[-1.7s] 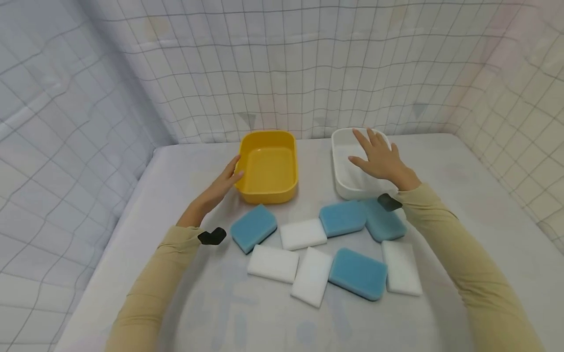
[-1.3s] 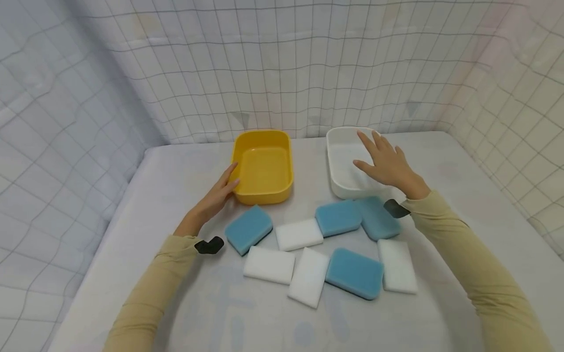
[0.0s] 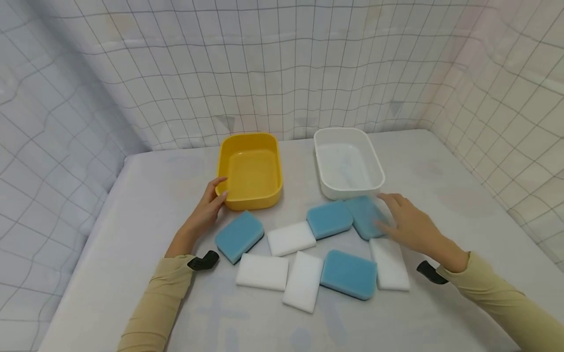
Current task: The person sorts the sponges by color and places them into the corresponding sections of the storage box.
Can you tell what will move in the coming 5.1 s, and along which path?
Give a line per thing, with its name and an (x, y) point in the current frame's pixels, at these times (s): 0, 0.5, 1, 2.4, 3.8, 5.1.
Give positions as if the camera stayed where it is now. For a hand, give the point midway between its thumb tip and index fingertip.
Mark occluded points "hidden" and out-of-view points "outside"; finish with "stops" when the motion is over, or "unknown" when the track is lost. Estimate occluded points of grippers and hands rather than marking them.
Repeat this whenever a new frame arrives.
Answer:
blue sponge: (368, 217) (367, 216) (364, 215) (378, 205) (296, 174) (250, 167)
right hand: (367, 208) (358, 220) (357, 219) (377, 213) (294, 178) (250, 171)

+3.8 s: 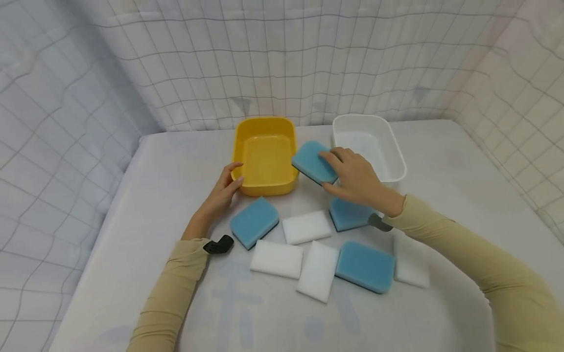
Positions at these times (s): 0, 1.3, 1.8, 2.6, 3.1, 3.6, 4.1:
blue sponge: (316, 163) (268, 153) (271, 160) stops
right hand: (313, 168) (266, 158) (272, 158) (295, 176) (320, 199) (330, 209) (336, 214)

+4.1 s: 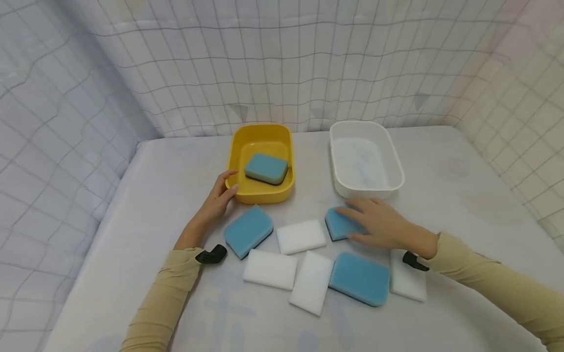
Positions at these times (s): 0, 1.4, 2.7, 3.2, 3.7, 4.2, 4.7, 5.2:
blue sponge: (345, 223) (346, 217) (294, 175) (271, 165) (263, 169) (264, 175) (265, 179) (266, 179)
right hand: (332, 222) (337, 217) (286, 176) (262, 166) (253, 170) (254, 174) (255, 175) (260, 176)

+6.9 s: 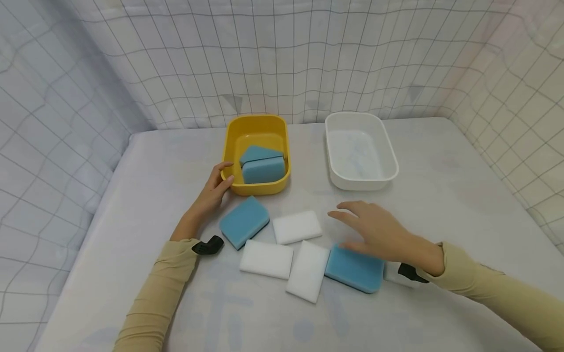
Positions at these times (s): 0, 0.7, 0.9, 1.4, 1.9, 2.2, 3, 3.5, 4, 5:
blue sponge: (354, 269) (354, 269) (353, 267) (353, 266) (354, 267) (353, 261) (355, 243) (345, 224) (322, 193) (289, 154)
right hand: (325, 229) (334, 255) (336, 261) (339, 270) (341, 271) (342, 265) (346, 247) (337, 227) (314, 198) (281, 157)

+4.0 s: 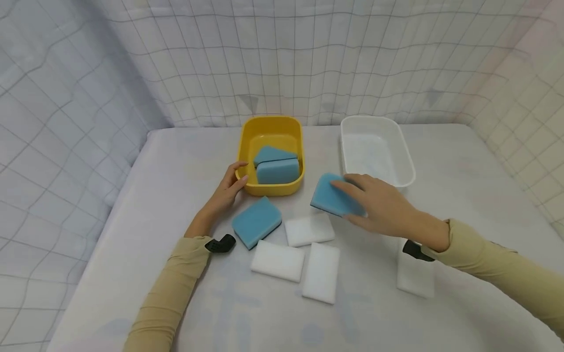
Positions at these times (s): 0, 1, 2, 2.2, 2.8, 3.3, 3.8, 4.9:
blue sponge: (338, 197) (306, 156) (282, 137) (279, 137) (275, 141) stops
right hand: (330, 200) (297, 159) (276, 140) (272, 141) (267, 143) (265, 145) (276, 132) (279, 153)

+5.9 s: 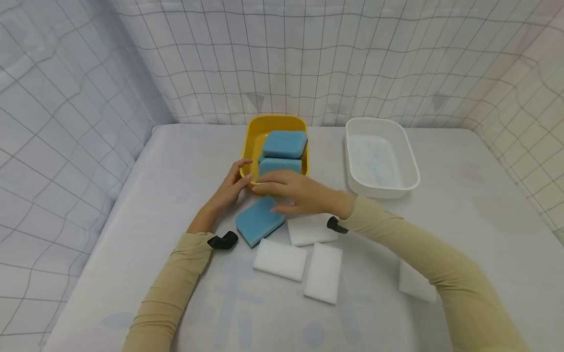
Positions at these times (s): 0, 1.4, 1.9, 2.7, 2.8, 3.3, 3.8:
blue sponge: (260, 221) (262, 223) (265, 213) (287, 158) (289, 154) (286, 146) (281, 143)
right hand: (254, 201) (255, 221) (259, 213) (280, 162) (282, 159) (277, 148) (271, 146)

